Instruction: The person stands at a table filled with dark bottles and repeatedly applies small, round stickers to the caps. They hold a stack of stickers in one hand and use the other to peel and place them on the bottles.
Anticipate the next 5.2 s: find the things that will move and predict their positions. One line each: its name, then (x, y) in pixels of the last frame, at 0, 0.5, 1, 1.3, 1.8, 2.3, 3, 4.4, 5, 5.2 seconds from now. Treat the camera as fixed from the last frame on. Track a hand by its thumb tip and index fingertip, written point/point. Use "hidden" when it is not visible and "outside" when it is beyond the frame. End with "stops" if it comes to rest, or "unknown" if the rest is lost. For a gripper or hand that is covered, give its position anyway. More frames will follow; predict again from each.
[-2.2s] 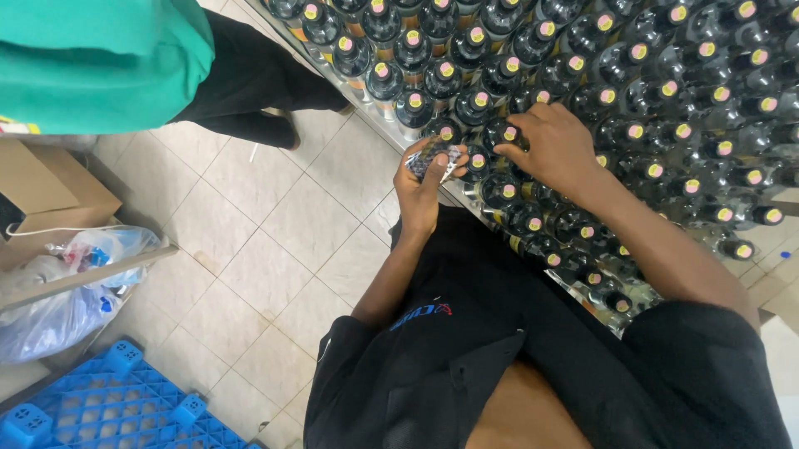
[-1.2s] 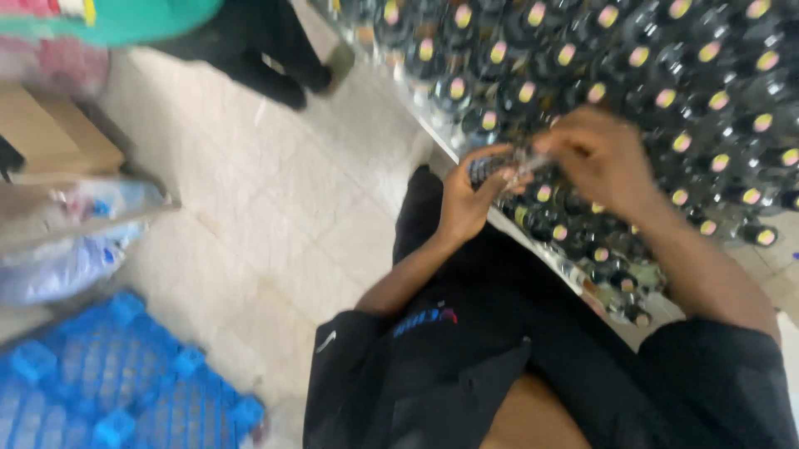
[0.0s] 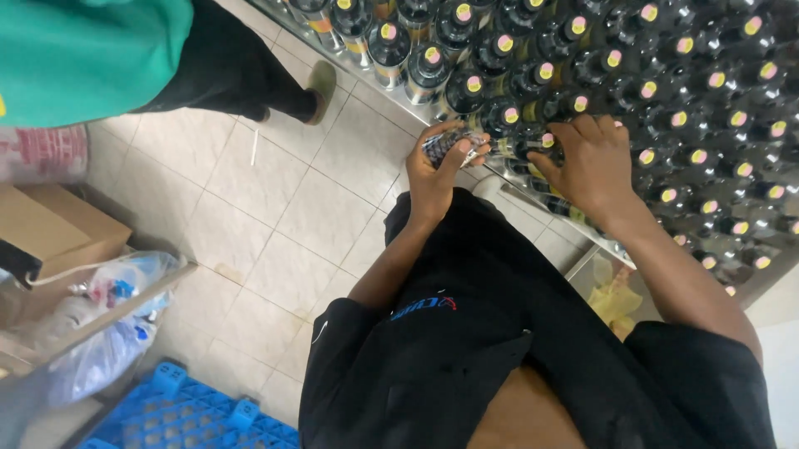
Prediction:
stack of printed clear plastic seals: (452, 147) (486, 170) (479, 176) (437, 169) (431, 164) (456, 162) (489, 159) (457, 162) (449, 156) (449, 154)
clear plastic seal: hidden hidden (540, 164) (529, 120) (531, 112) (538, 113) (525, 119) (510, 117) stops
left hand: (465, 143)/(461, 122) (499, 179)/(503, 152) (492, 179)/(500, 158) (452, 167)/(455, 149) (445, 161)/(449, 143) (469, 162)/(475, 134) (511, 169)/(511, 108) (470, 161)/(464, 113) (462, 159)/(460, 120) (463, 158)/(461, 125)
right hand: (537, 154)/(555, 131) (537, 174)/(544, 154) (558, 148)/(557, 163) (530, 99)/(540, 116) (529, 97)/(542, 125) (538, 96)/(551, 104) (536, 95)/(540, 127) (492, 119)/(524, 109) (494, 127)/(519, 104) (495, 127)/(521, 103)

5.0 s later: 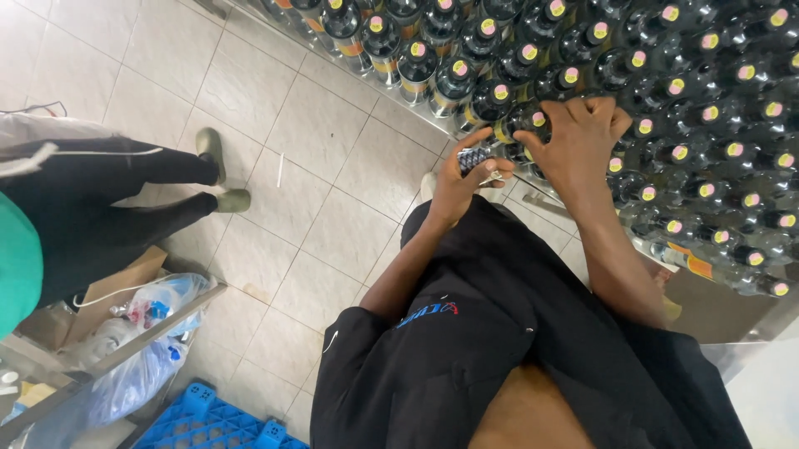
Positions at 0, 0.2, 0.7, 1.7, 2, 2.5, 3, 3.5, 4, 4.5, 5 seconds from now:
stack of printed clear plastic seals: (479, 162) (479, 160) (481, 158) (488, 171) (478, 164) (455, 161) (458, 154) (455, 152) (459, 150) (470, 154) (494, 156)
clear plastic seal: hidden hidden hidden hidden (537, 113) (523, 82) (523, 77) (504, 93) (503, 94) (500, 95) hidden
left hand: (493, 164)/(488, 128) (493, 163)/(489, 132) (494, 158)/(491, 132) (501, 179)/(507, 147) (489, 168)/(497, 146) (462, 158)/(471, 138) (466, 152)/(474, 132) (463, 150)/(470, 127) (468, 149)/(475, 126) (483, 160)/(482, 132) (501, 161)/(509, 133)
right hand: (520, 133)/(544, 109) (522, 132)/(547, 107) (510, 148)/(529, 130) (504, 160)/(507, 156) (557, 97)/(561, 111) (526, 57)/(545, 86) (531, 50)/(547, 91) (500, 82)/(516, 81) (489, 114)/(501, 81) (481, 162)/(491, 146) (523, 140)/(524, 137)

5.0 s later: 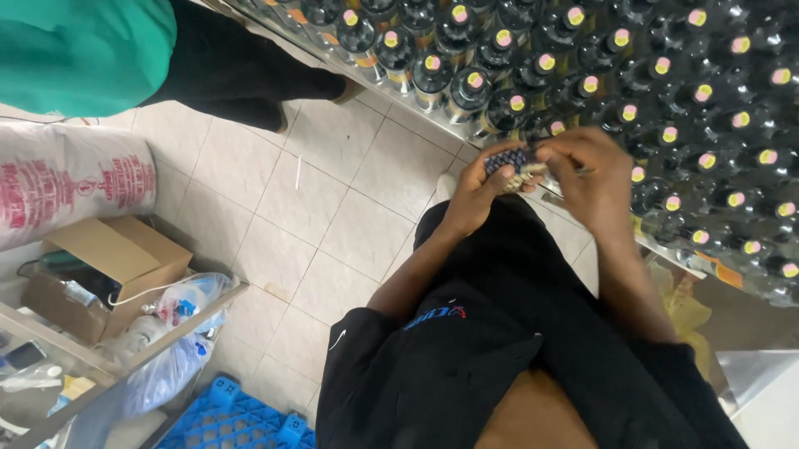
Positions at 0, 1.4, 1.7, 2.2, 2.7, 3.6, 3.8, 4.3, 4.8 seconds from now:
stack of printed clear plastic seals: (509, 166) (506, 164) (487, 152) (494, 131) (526, 123) (482, 126) (484, 125) (504, 116) (522, 105)
left hand: (516, 171)/(524, 142) (513, 162)/(508, 136) (490, 150)/(490, 126) (499, 140)/(495, 101) (540, 130)/(528, 100) (492, 125)/(483, 108) (495, 123)/(484, 106) (519, 118)/(508, 96) (540, 106)/(528, 80)
right hand: (539, 150)/(540, 147) (531, 76)/(546, 46) (532, 87)/(547, 45) (545, 87)/(554, 48) (549, 107)/(550, 98) outside/(612, 19) (566, 9)/(577, 14) (564, 39)/outside (574, 69)/(581, 63)

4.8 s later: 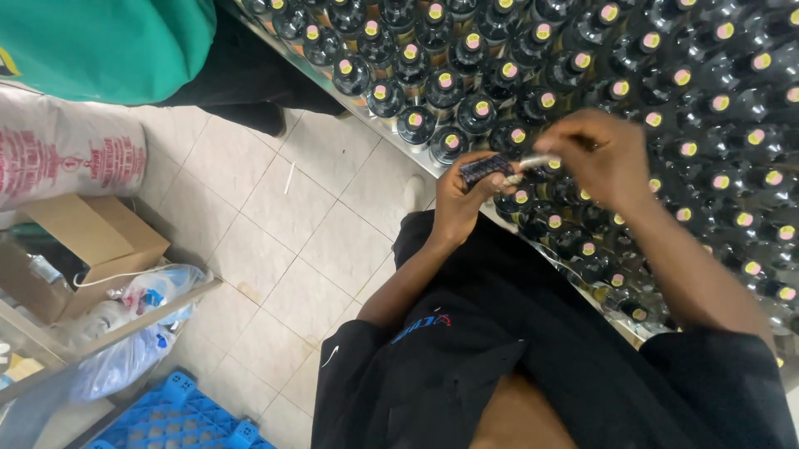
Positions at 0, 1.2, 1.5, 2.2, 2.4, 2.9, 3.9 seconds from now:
stack of printed clear plastic seals: (488, 171) (468, 172) (471, 170) (483, 164) (495, 150) (498, 159) (475, 163)
clear plastic seal: (537, 161) (571, 60) (581, 61) (579, 61) hidden hidden hidden
clear plastic seal: hidden hidden hidden hidden hidden (576, 105) (625, 1)
left hand: (503, 176)/(496, 149) (482, 175)/(477, 158) (484, 175)/(480, 157) (497, 170)/(492, 147) (512, 161)/(504, 133) (512, 164)/(511, 142) (489, 163)/(484, 146)
right hand: (536, 147)/(543, 143) (566, 53)/(599, 80) (559, 70)/(581, 43) (567, 82)/(592, 23) (524, 146)/(532, 124) (595, 79)/(587, 93) outside/(659, 27)

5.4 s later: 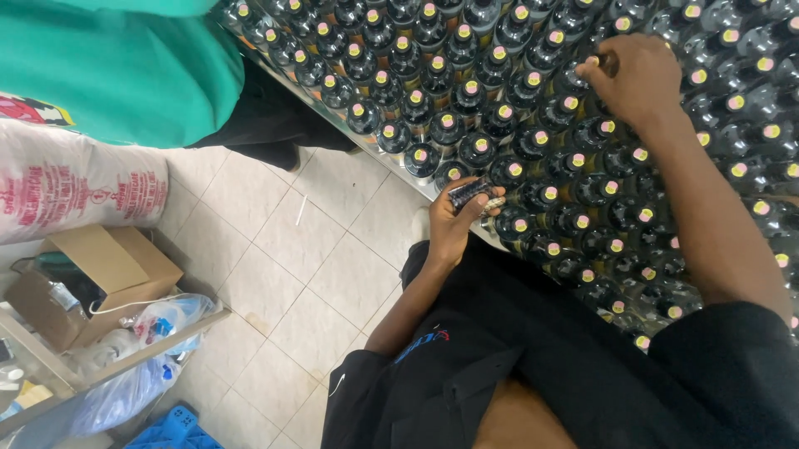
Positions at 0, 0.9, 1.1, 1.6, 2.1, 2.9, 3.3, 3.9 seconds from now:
stack of printed clear plastic seals: (472, 195) (458, 195) (461, 189) (494, 184) (459, 192) (435, 194) stops
clear plastic seal: hidden hidden hidden hidden (647, 41) (640, 19) (618, 23) (617, 26)
left hand: (485, 196)/(481, 180) (465, 194)/(461, 177) (470, 189)/(468, 173) (507, 186)/(500, 162) (470, 191)/(469, 178) (444, 188)/(443, 180) stops
right hand: (580, 62)/(606, 71) (572, 78)/(604, 45) (556, 84)/(581, 68) (515, 173)/(513, 170) (664, 17)/(689, 65) outside/(674, 40) outside/(657, 38) (593, 40)/(626, 32)

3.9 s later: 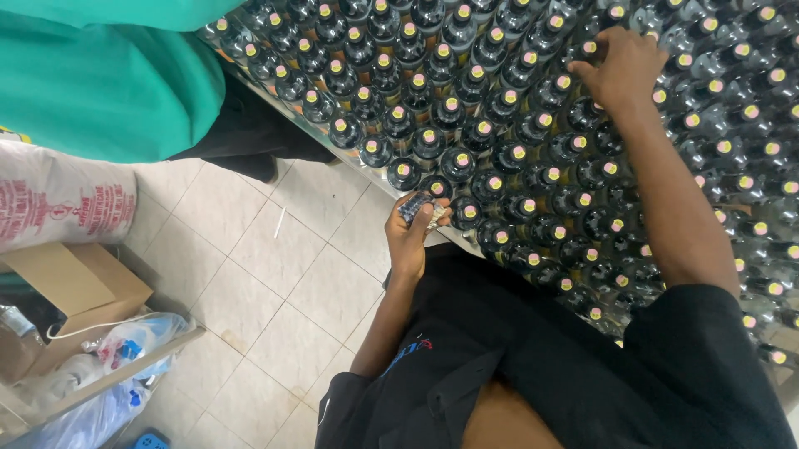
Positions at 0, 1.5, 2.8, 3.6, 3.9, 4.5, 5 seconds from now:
stack of printed clear plastic seals: (419, 208) (495, 196) (421, 199) (417, 200) (424, 198) (502, 187) (490, 191)
clear plastic seal: hidden hidden (630, 12) (604, 25) (613, 20) hidden hidden
left hand: (429, 204)/(426, 196) (515, 199)/(511, 174) (431, 193)/(426, 183) (429, 193)/(424, 184) (436, 192)/(432, 182) (523, 199)/(515, 159) (500, 190)/(507, 169)
right hand: (567, 61)/(596, 55) (517, 180)/(516, 175) outside/(656, 28) (597, 17)/(643, 33) (589, 31)/(621, 18) (518, 180)/(513, 174) (610, 108)/(597, 123)

